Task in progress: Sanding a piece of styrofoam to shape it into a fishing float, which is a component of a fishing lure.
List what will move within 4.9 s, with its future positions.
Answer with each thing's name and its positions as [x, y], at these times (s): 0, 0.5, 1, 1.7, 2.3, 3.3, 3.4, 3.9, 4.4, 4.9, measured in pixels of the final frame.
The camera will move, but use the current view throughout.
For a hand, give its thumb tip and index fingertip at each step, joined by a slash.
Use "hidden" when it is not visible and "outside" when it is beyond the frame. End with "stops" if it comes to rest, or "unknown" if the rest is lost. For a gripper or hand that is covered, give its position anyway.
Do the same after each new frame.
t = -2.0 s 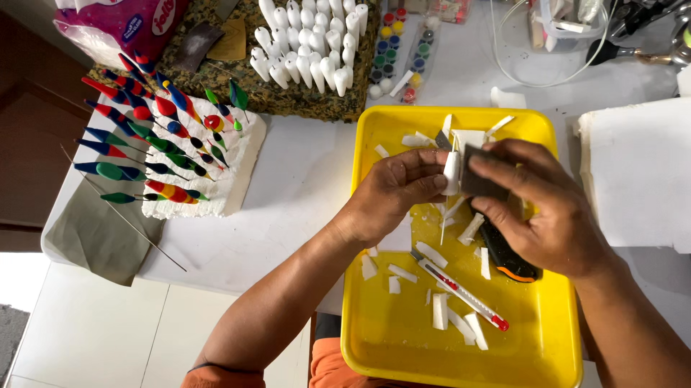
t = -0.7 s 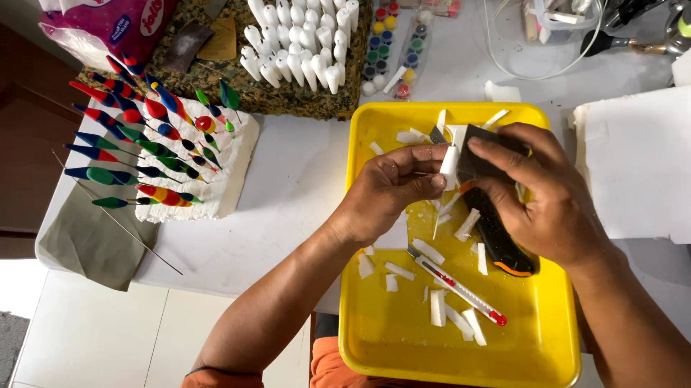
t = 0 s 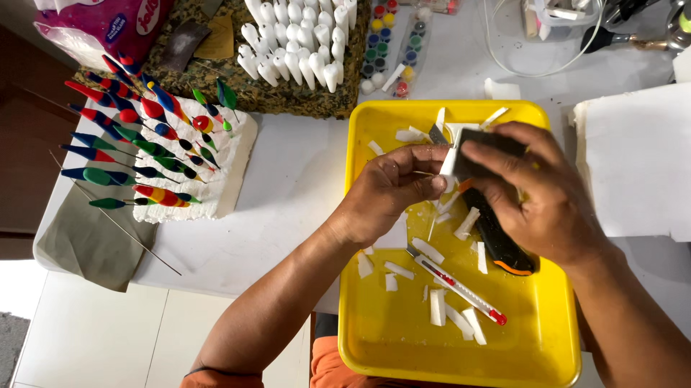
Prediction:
white styrofoam cone on a stick: [448, 171] [447, 168] [443, 165] [447, 168] hidden [447, 167] [446, 153] [440, 172] stops
small dark sandpaper piece: [488, 157] [504, 144] [472, 174] [493, 152] [472, 172] [494, 154] [463, 178] [470, 171] [499, 146] [476, 165]
left hand: [441, 183]/[452, 155] [437, 179]/[446, 151] [437, 179]/[448, 152] [437, 177]/[447, 153] [437, 175]/[452, 156] [437, 177]/[451, 154] [440, 184]/[452, 157] [434, 172]/[448, 154] [437, 175]/[453, 154] [432, 170]/[445, 160]
right hand: [479, 181]/[474, 146] [491, 164]/[487, 132] [466, 200]/[456, 168] [484, 179]/[480, 142] [471, 189]/[454, 165] [483, 182]/[481, 145] [466, 201]/[446, 175] [467, 188]/[453, 164] [491, 167]/[483, 134] [473, 193]/[470, 152]

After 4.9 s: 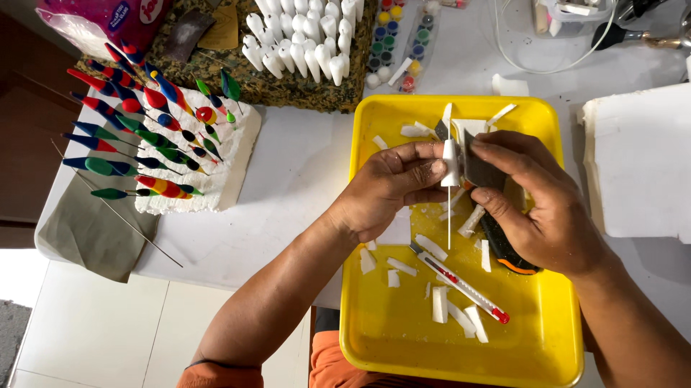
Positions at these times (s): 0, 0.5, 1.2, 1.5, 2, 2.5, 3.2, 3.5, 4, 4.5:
white styrofoam cone on a stick: [450, 165] [452, 161] [450, 174] [459, 177] [459, 166] [455, 171] [454, 160] [451, 172] [451, 173] [449, 177]
small dark sandpaper piece: [484, 162] [488, 162] [509, 169] [529, 176] [520, 186] [491, 173] [468, 185] [490, 160] [488, 165] [469, 178]
left hand: [439, 166]/[452, 156] [444, 179]/[448, 149] [450, 182]/[451, 164] [460, 189]/[456, 167] [459, 191]/[464, 158] [444, 176]/[451, 165] stops
right hand: [480, 190]/[478, 149] [480, 190]/[478, 141] [516, 211]/[502, 150] [538, 219]/[533, 146] [519, 232]/[522, 153] [483, 203]/[491, 156] [463, 210]/[461, 174] [480, 186]/[483, 144] [480, 189]/[481, 154] [464, 202]/[457, 169]

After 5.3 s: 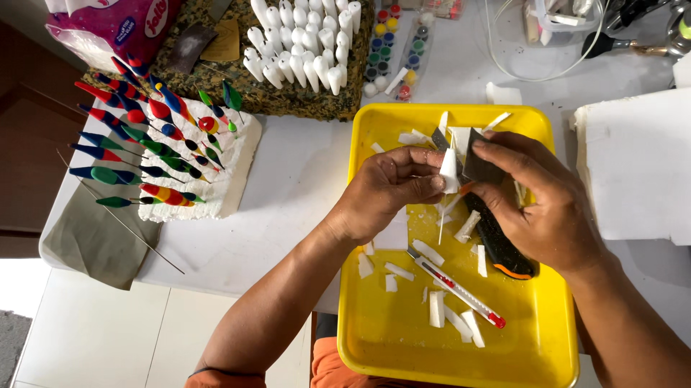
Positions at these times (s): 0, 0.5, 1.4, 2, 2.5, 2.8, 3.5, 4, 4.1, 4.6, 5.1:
small dark sandpaper piece: [484, 158] [473, 174] [486, 158] [482, 163] [488, 156] [480, 165] [475, 168] [496, 153] [487, 161] [464, 179] [462, 179]
right hand: [478, 182]/[479, 145] [465, 200]/[464, 167] [478, 180]/[471, 148] [474, 182]/[467, 154] [482, 173]/[475, 145] [475, 180]/[464, 155] [476, 183]/[456, 162] [495, 165]/[480, 142] [479, 182]/[476, 152] [472, 189]/[449, 176] [468, 192]/[449, 174]

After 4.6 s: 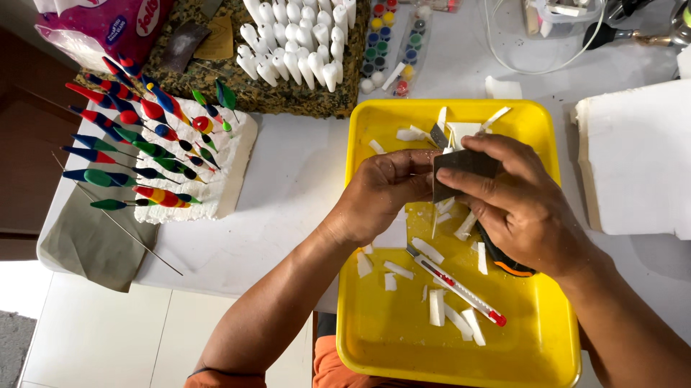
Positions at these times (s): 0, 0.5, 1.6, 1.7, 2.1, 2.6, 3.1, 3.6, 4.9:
small dark sandpaper piece: [463, 176] [461, 176] [473, 169] [466, 173] [466, 180] [463, 179] [476, 161] [494, 147] [469, 177]
right hand: [471, 187]/[448, 173] [467, 190]/[447, 172] [465, 192]/[462, 161] [464, 192]/[452, 168] [465, 197]/[453, 178] [463, 197]/[452, 172] [473, 180]/[463, 154] [488, 170]/[484, 136] [461, 204]/[461, 172]

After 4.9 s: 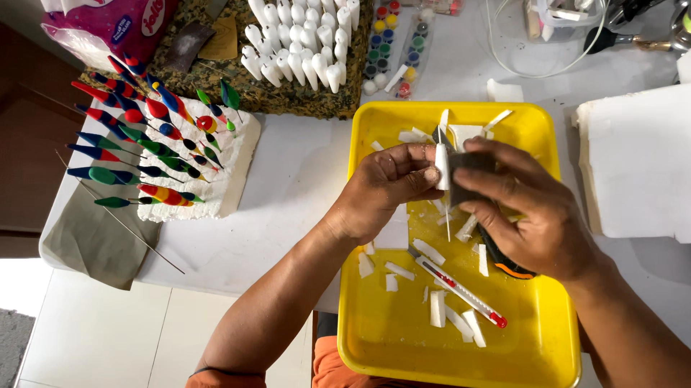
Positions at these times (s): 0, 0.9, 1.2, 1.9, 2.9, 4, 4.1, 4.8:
small dark sandpaper piece: [472, 178] [463, 179] [473, 168] [460, 180] [480, 157] [470, 168] [484, 154] [467, 171]
right hand: [464, 205]/[464, 173] [463, 200]/[453, 172] [468, 187]/[462, 160] [459, 201]/[452, 172] [474, 183]/[474, 147] [468, 184]/[457, 162] [483, 171]/[474, 145] [466, 195]/[460, 163]

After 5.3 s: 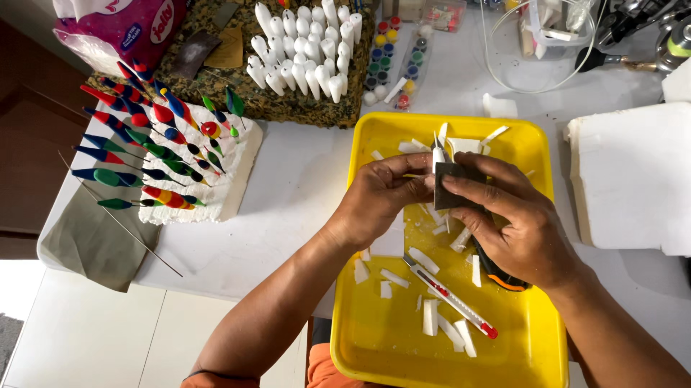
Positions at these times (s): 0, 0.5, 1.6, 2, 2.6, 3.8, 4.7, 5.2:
white styrofoam cone on a stick: [437, 163] [437, 170] [444, 180] [441, 175] [444, 182] [443, 180] stops
small dark sandpaper piece: [459, 185] [472, 169] [478, 188] [466, 188] [482, 167] [478, 169] [479, 170] [471, 173]
left hand: [435, 181]/[448, 163] [433, 182]/[439, 165] [435, 191]/[446, 174] [437, 190]/[440, 176] [438, 192]/[442, 180] [435, 189]/[443, 175] stops
right hand: [455, 210]/[449, 181] [468, 191]/[463, 160] [464, 205]/[462, 163] [458, 208]/[456, 183] [478, 187]/[473, 159] [472, 191]/[471, 160] [471, 190]/[473, 158] [463, 196]/[462, 166]

